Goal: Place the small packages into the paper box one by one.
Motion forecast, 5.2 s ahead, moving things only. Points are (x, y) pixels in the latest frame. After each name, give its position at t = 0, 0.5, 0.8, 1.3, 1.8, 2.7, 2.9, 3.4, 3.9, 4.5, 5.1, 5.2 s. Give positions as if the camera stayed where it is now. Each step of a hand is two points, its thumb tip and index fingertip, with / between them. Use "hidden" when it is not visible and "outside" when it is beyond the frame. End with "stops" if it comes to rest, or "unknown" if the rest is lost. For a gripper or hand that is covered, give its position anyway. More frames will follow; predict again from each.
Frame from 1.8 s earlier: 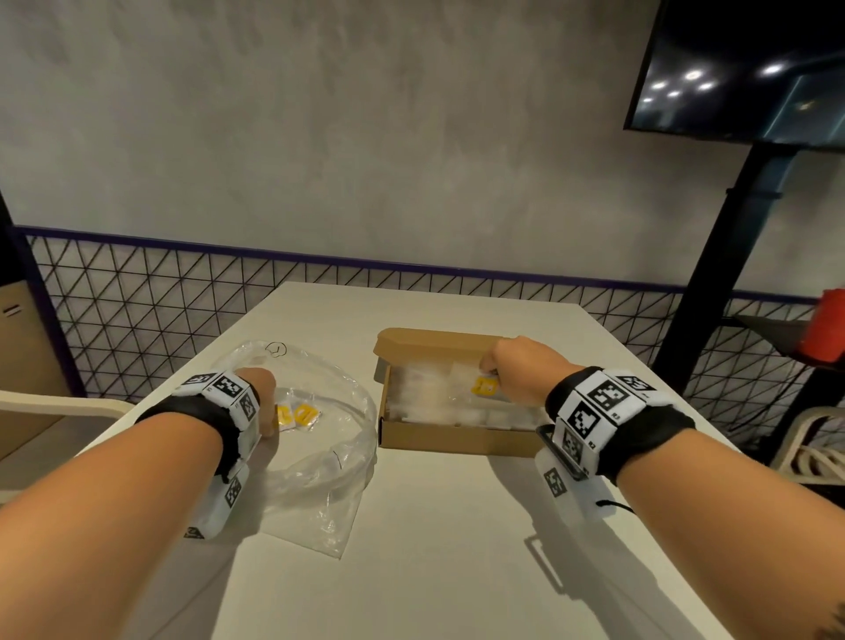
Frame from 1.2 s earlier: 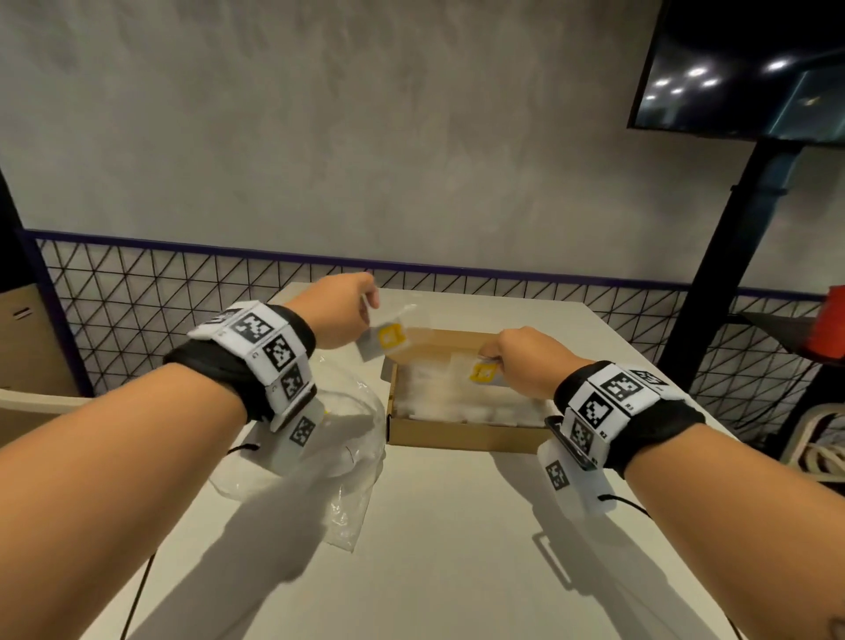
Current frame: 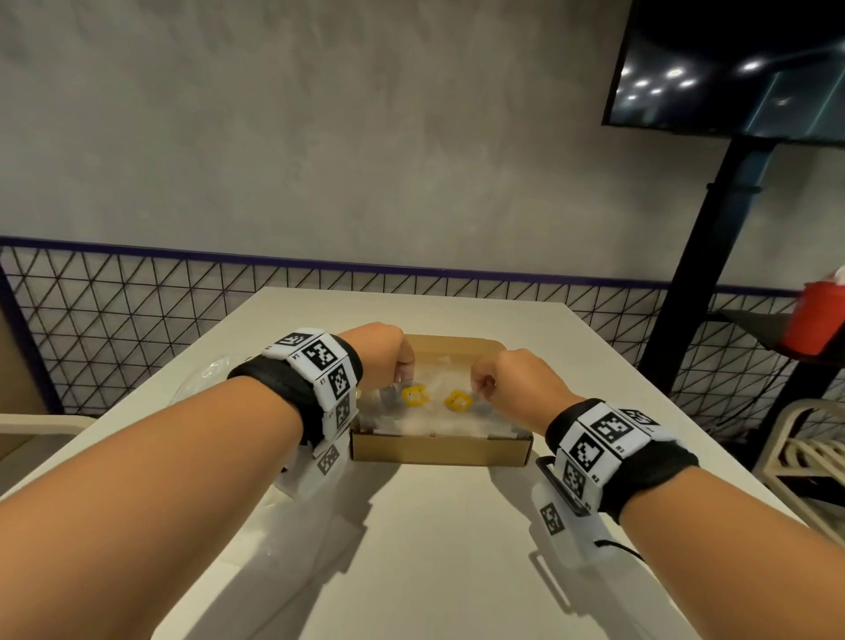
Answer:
small clear packet with yellow label: (458, 400) (464, 404) (482, 404) (478, 405) (476, 401) hidden hidden hidden hidden hidden hidden hidden
left hand: (390, 367)/(405, 379) (421, 379)/(425, 382) (385, 367)/(399, 374) (388, 370)/(392, 379) (398, 371)/(405, 376) (405, 399)/(414, 409) (412, 395)/(414, 408) (435, 418)/(422, 373) (437, 425)/(422, 366) (421, 395)/(412, 376) (296, 423)/(293, 409) (298, 429)/(299, 404)
right hand: (498, 381)/(477, 392) (494, 381)/(470, 387) (515, 382)/(489, 388) (504, 388)/(486, 398) (505, 381)/(489, 382) (465, 403)/(467, 420) (464, 394)/(467, 408) (440, 434)/(453, 381) (437, 412)/(451, 371) (435, 399)/(446, 372) (401, 429)/(419, 379) (399, 433)/(418, 383)

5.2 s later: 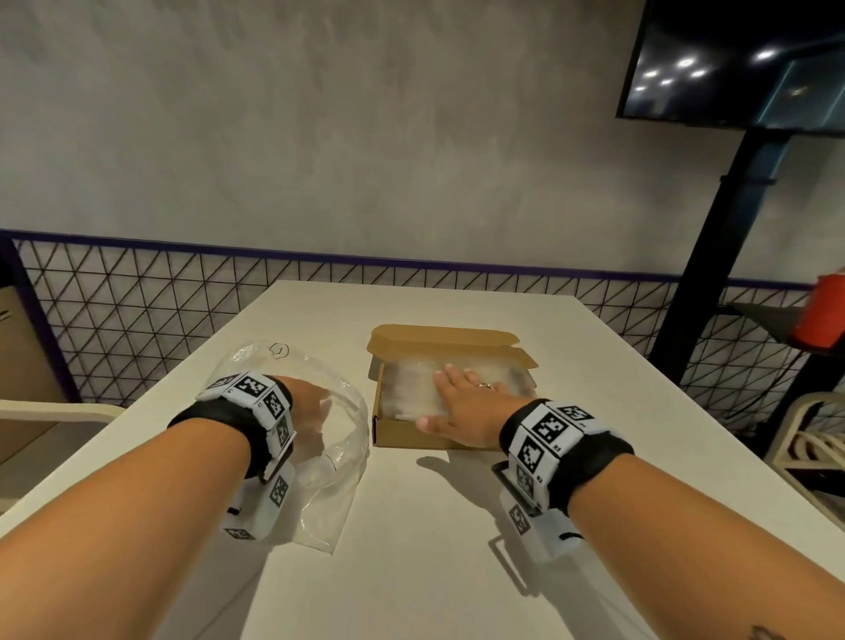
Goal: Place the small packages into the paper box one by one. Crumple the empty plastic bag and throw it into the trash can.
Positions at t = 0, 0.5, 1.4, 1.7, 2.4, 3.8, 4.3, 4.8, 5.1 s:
small clear packet with yellow label: hidden hidden (414, 328) (443, 325) (467, 362) hidden hidden hidden hidden
large clear plastic bag: (309, 445) (309, 445) (309, 445) (309, 445) (309, 445) (309, 445) (309, 445) (275, 515) (302, 415)
left hand: (322, 416)/(321, 393) (306, 425)/(295, 412) (391, 321)/(396, 323) (425, 333)/(427, 331) (468, 387)/(445, 357) (448, 377)/(428, 353) (296, 388)/(296, 351) (242, 454)/(232, 460) (290, 363)/(316, 312)
right hand: (420, 420)/(437, 372) (402, 376)/(426, 344) (422, 371)/(421, 352) (460, 332)/(456, 335) (508, 345)/(481, 347) (462, 384)/(479, 361) (479, 421)/(500, 393) (478, 463)/(480, 435) (465, 479)/(482, 408)

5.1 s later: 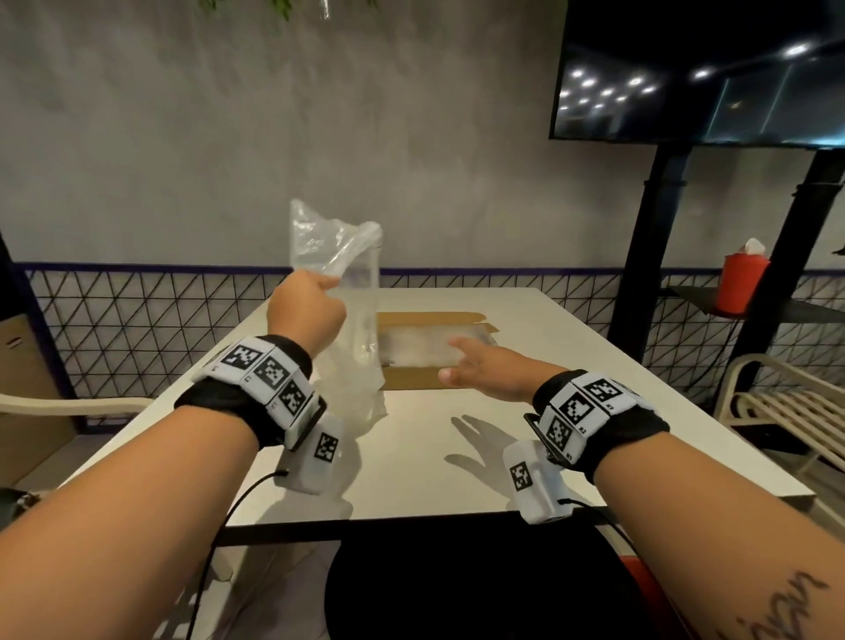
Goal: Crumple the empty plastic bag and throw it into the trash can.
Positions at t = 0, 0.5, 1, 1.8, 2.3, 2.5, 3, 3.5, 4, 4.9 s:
large clear plastic bag: (341, 310) (433, 270) (475, 306) (481, 248) (446, 154) (437, 153) (455, 163) (605, 151) (833, 255) (752, 522)
left hand: (320, 306)/(333, 277) (364, 282)/(345, 224) (447, 319)/(479, 330) (498, 265)/(480, 244) (450, 183)/(440, 190) (440, 197)/(430, 179) (443, 225)/(438, 220) (555, 235)/(570, 227) (725, 317)/(707, 322) (728, 438)/(683, 410)
right hand: (439, 375)/(450, 340) (463, 341)/(473, 308) (476, 328)/(494, 230) (474, 262)/(473, 241) (447, 188)/(435, 194) (436, 203)/(442, 187) (472, 232)/(470, 216) (601, 181)/(585, 210) (774, 318)/(776, 306) (722, 539)/(729, 551)

